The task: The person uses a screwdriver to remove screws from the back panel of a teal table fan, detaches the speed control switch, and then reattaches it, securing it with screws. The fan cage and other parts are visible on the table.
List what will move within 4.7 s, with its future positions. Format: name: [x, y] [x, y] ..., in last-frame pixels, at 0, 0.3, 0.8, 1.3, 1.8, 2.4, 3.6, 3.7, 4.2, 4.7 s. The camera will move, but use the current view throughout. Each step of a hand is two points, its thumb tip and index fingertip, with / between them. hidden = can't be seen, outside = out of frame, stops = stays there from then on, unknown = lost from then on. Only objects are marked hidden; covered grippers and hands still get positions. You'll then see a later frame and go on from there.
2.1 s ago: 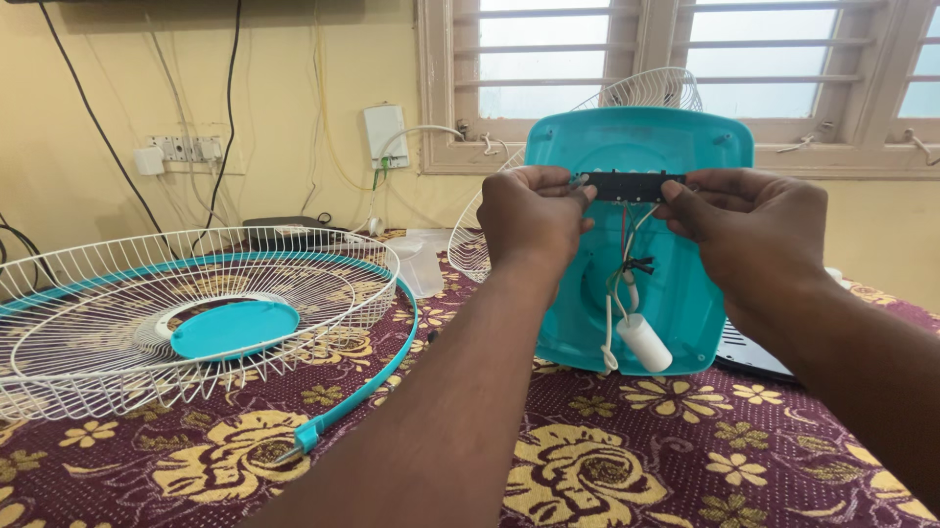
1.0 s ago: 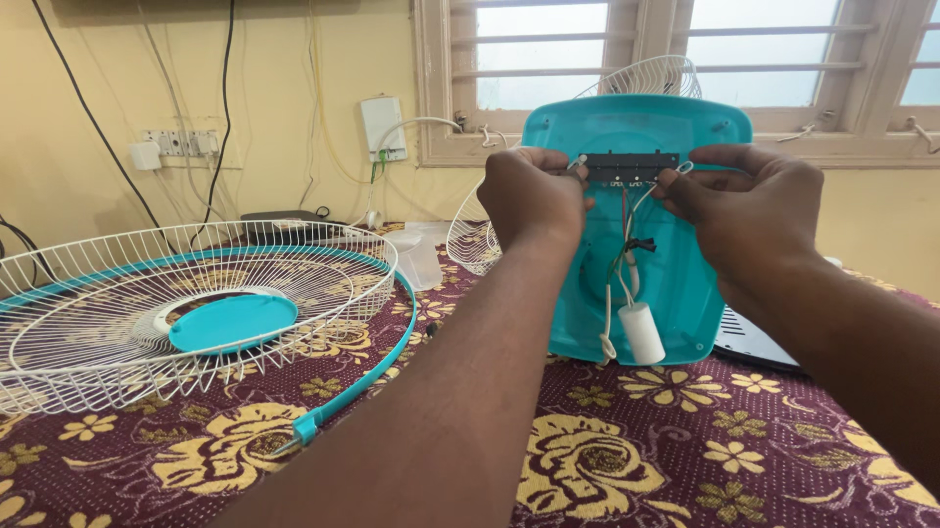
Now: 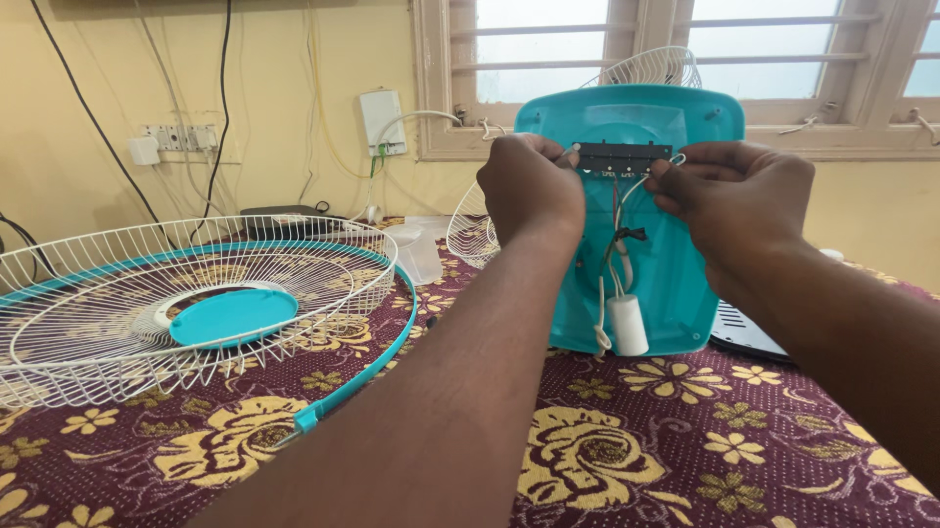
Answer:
left hand: [570, 154]/[562, 161] [570, 153]/[559, 163] [567, 152]/[558, 164] [566, 153]/[557, 163] [562, 157]/[555, 162] [449, 289]/[457, 275] [404, 375]/[394, 370] [403, 375]/[394, 369] [400, 365]/[393, 357] [420, 344]/[402, 340]

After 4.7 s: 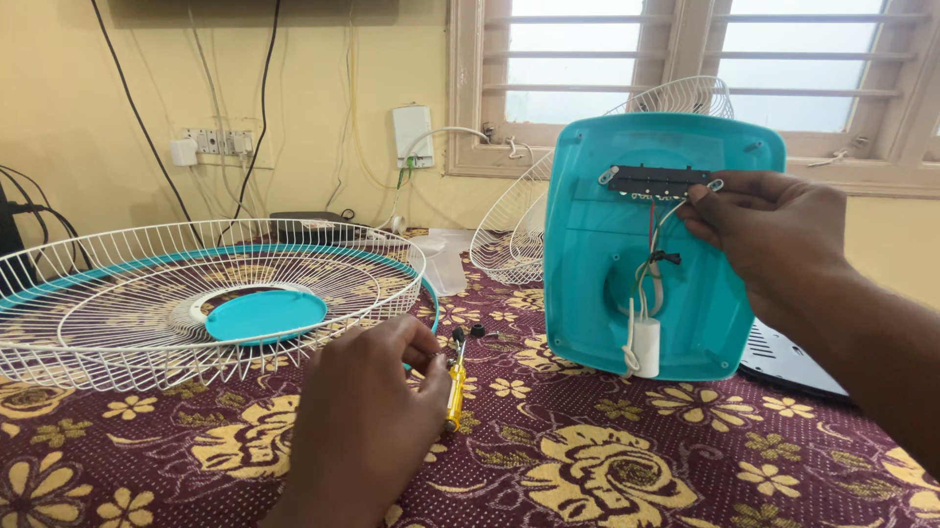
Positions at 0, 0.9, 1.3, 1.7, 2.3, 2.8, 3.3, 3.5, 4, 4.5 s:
left hand: [452, 355]/[433, 351] [699, 233]/[679, 223] [680, 211]/[672, 182] [659, 217]/[663, 174] [653, 213]/[669, 203] [656, 206]/[670, 198] [656, 198]/[668, 199] [657, 199]/[667, 190] [661, 214]/[677, 201] [720, 259]/[699, 182]
right hand: [696, 190]/[703, 188] [696, 188]/[703, 184] [700, 185]/[703, 180] [694, 197]/[679, 214] [696, 204]/[681, 203] [699, 205]/[688, 202] [690, 201]/[694, 196] [692, 196]/[687, 187] [706, 195]/[706, 197] [742, 165]/[739, 172]

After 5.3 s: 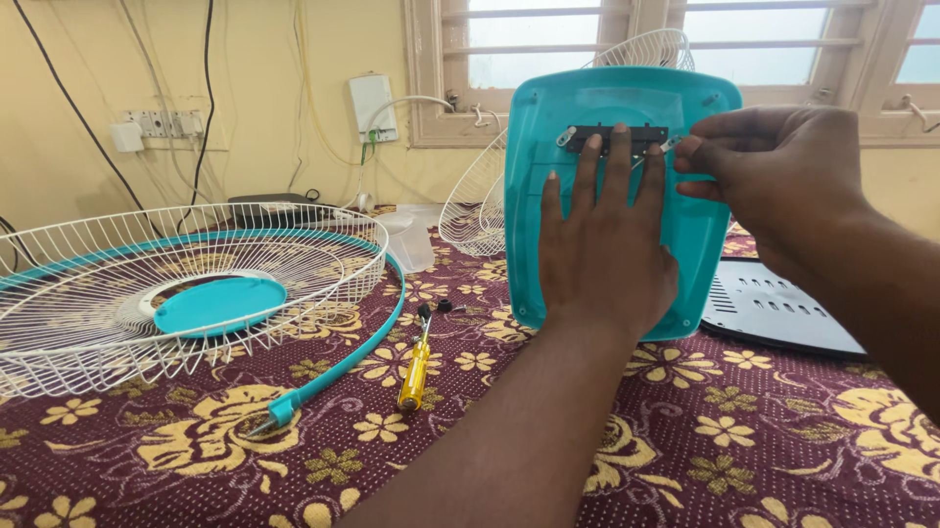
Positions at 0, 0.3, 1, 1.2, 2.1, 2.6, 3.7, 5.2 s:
left hand: [652, 245]/[654, 144] [652, 247]/[653, 145] [652, 246]/[651, 146] [647, 242]/[653, 147] [649, 244]/[653, 147] [650, 245]/[651, 145] [675, 133]/[651, 133] [675, 135]/[653, 132]

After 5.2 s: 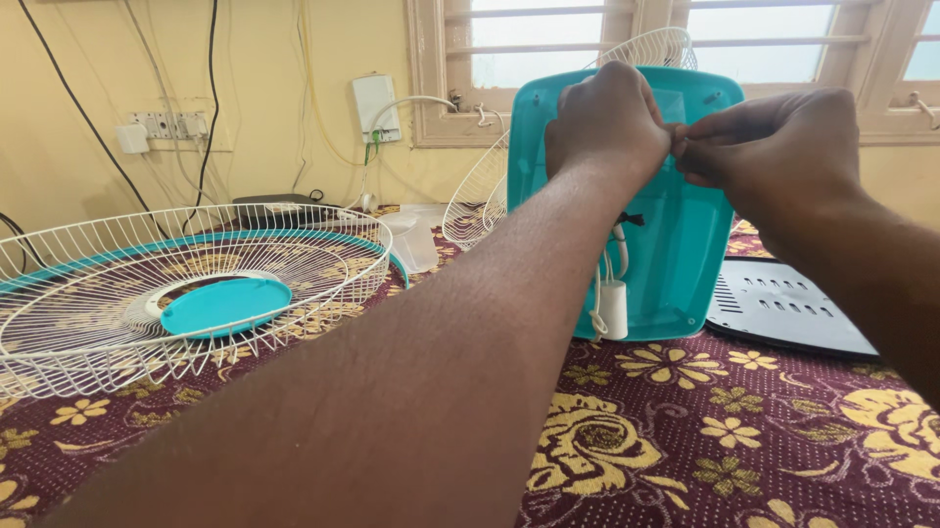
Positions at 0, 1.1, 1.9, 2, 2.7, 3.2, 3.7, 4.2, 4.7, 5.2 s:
yellow-handled screwdriver: hidden hidden [597, 391] [620, 390] [642, 410] [711, 303] [777, 118] [798, 140] [773, 143] [775, 137]
left hand: [676, 135]/[654, 132] [684, 142]/[651, 148] [680, 142]/[647, 147] [680, 142]/[649, 147] [679, 138]/[664, 141] [678, 138]/[668, 140] [674, 144]/[658, 149] [666, 146]/[669, 142] [655, 139]/[658, 141] [660, 137]/[661, 144]
right hand: [683, 145]/[688, 134] [515, 379]/[521, 375] [610, 427]/[614, 392] [631, 419]/[643, 404] [633, 362]/[677, 397] [740, 285]/[753, 348] [815, 107]/[842, 136] [763, 128]/[786, 133] [726, 144]/[768, 139] [727, 131]/[774, 127]

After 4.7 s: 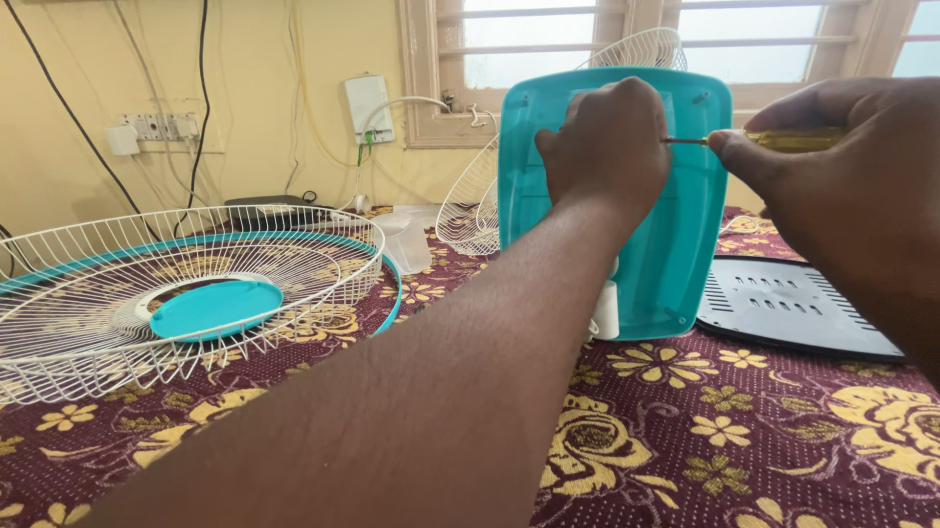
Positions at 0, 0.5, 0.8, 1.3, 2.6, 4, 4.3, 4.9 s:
yellow-handled screwdriver: [767, 141] [769, 135] [771, 136] [767, 129] [751, 104] [746, 106] [747, 115] [738, 112]
right hand: [720, 143]/[762, 137] [720, 130]/[767, 125] [724, 138]/[768, 133] [728, 133]/[762, 122] [729, 71]/[741, 84] [715, 89]/[768, 113] [747, 61]/[773, 59] [732, 75]/[727, 96]

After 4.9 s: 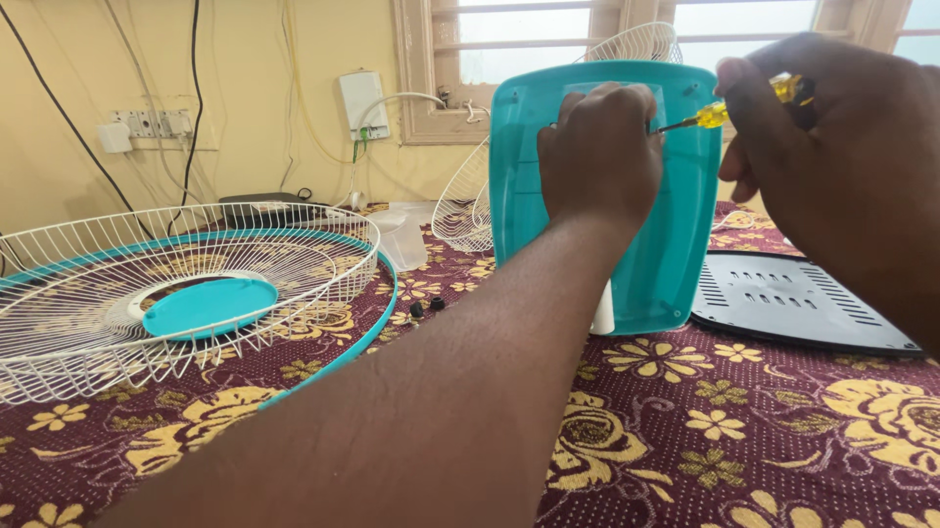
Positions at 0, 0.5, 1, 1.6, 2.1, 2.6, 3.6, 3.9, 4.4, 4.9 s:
left hand: [656, 136]/[648, 126] [649, 163]/[628, 132] [663, 230]/[599, 154] [667, 242]/[615, 154] [665, 244]/[618, 158] [663, 243]/[615, 157] [657, 235]/[603, 151] [657, 237]/[603, 153] [659, 239]/[605, 152] [667, 245]/[624, 154]
right hand: [728, 69]/[723, 91] [711, 78]/[723, 105] [766, 92]/[736, 94] [735, 82]/[726, 115] [709, 84]/[721, 40] [761, 72]/[745, 55] [735, 85]/[754, 10] [740, 90]/[774, 11] [759, 80]/[772, 46] [753, 85]/[797, 22]

